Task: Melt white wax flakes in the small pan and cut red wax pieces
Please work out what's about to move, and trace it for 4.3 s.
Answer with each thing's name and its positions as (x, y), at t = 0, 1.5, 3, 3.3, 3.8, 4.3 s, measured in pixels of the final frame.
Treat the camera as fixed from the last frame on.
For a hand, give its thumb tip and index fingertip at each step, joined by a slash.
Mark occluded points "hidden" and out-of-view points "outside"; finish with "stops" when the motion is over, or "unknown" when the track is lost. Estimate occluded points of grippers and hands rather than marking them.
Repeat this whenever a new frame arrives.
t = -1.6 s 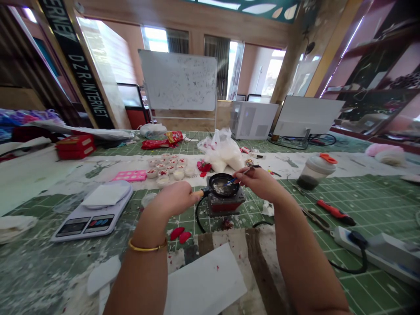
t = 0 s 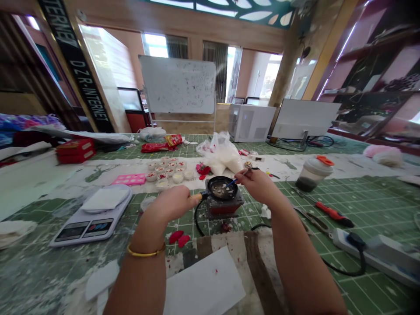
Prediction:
thin blue stirring tool: (240, 177) (242, 181) (252, 170) (261, 170) (249, 171) (238, 177)
right hand: (239, 175)/(238, 182) (242, 175)/(240, 185) (253, 165)/(250, 170) (259, 164)/(257, 168) (249, 167)/(247, 171) (237, 174)/(236, 179)

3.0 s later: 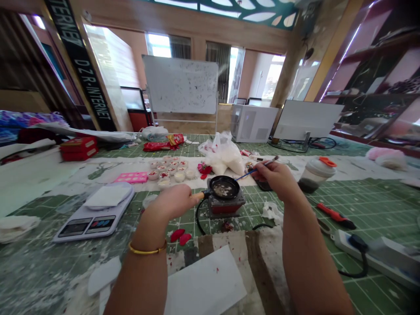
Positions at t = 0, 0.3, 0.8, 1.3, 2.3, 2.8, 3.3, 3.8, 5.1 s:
thin blue stirring tool: (255, 170) (263, 169) (252, 170) (240, 176) (246, 173) (240, 177) (231, 181) (245, 174) (241, 177)
right hand: (256, 165)/(252, 169) (262, 164)/(259, 168) (251, 167)/(249, 171) (239, 173)/(238, 179) (245, 170)/(243, 175) (238, 175)/(236, 183) (232, 178)/(231, 183) (243, 172)/(241, 178) (239, 174)/(237, 182)

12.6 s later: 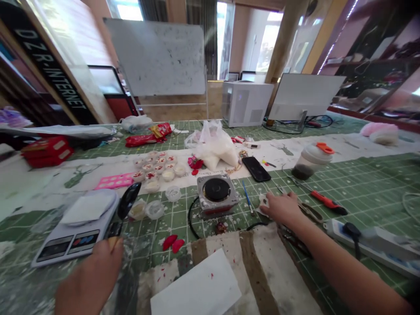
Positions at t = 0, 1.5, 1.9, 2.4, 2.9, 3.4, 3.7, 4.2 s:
small black pan with wooden handle: hidden (127, 200) (128, 202) (127, 202) (125, 202) (124, 203) (122, 204) (165, 196)
crumpled white tissue: (264, 204) (223, 165) (210, 188) (212, 191) (233, 180) (275, 204) (274, 205) (270, 203)
right hand: (262, 205)/(269, 203) (227, 166)/(220, 158) (214, 193)/(216, 198) (219, 192)/(217, 194) (239, 185)/(238, 187) (276, 196)/(276, 198) (275, 199)/(276, 199) (272, 213)/(270, 211)

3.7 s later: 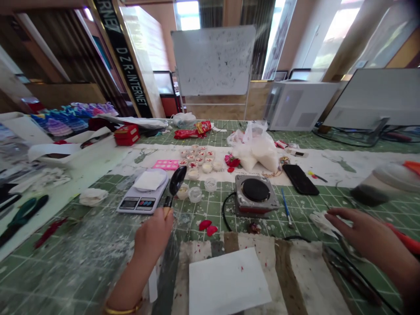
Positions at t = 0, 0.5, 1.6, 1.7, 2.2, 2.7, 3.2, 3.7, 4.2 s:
small black pan with wooden handle: (177, 181) (216, 181) (198, 202) (204, 201) (216, 206) (216, 199) (222, 219) (217, 213) (212, 208)
crumpled white tissue: (323, 221) (320, 217) (325, 218) (333, 213) (238, 201) (224, 220) (226, 204) (221, 215) (232, 220)
left hand: (172, 211)/(169, 218) (212, 210)/(216, 226) (211, 265)/(199, 282) (215, 261)/(202, 278) (226, 277)/(215, 291) (231, 272)/(218, 288) (237, 280)/(222, 293) unknown
right hand: (327, 215)/(327, 216) (323, 229)/(319, 226) (331, 223)/(332, 230) (337, 218)/(339, 223) (238, 210)/(238, 202) (238, 222)/(221, 217) (238, 212)/(220, 204) (236, 226)/(217, 215) (237, 233)/(223, 220)

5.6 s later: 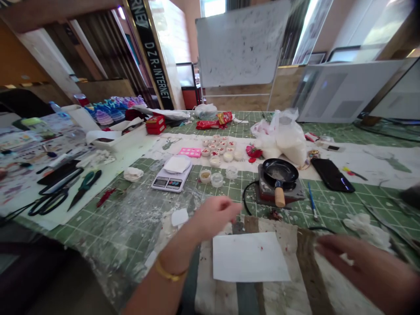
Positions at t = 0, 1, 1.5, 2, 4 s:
white plastic scoop: (180, 221) (171, 207) (200, 205) (169, 202) (194, 193)
clear plastic sheet: (148, 241) (148, 241) (148, 241) (148, 241) (132, 249)
left hand: (241, 200)/(236, 213) (173, 222)/(180, 223) (188, 266)/(190, 248) (194, 271)/(202, 261) (191, 218)/(188, 207)
right hand: (305, 258)/(303, 255) (200, 250)/(198, 248) (220, 215)/(211, 207) (187, 209)/(177, 201) (213, 202)/(209, 212)

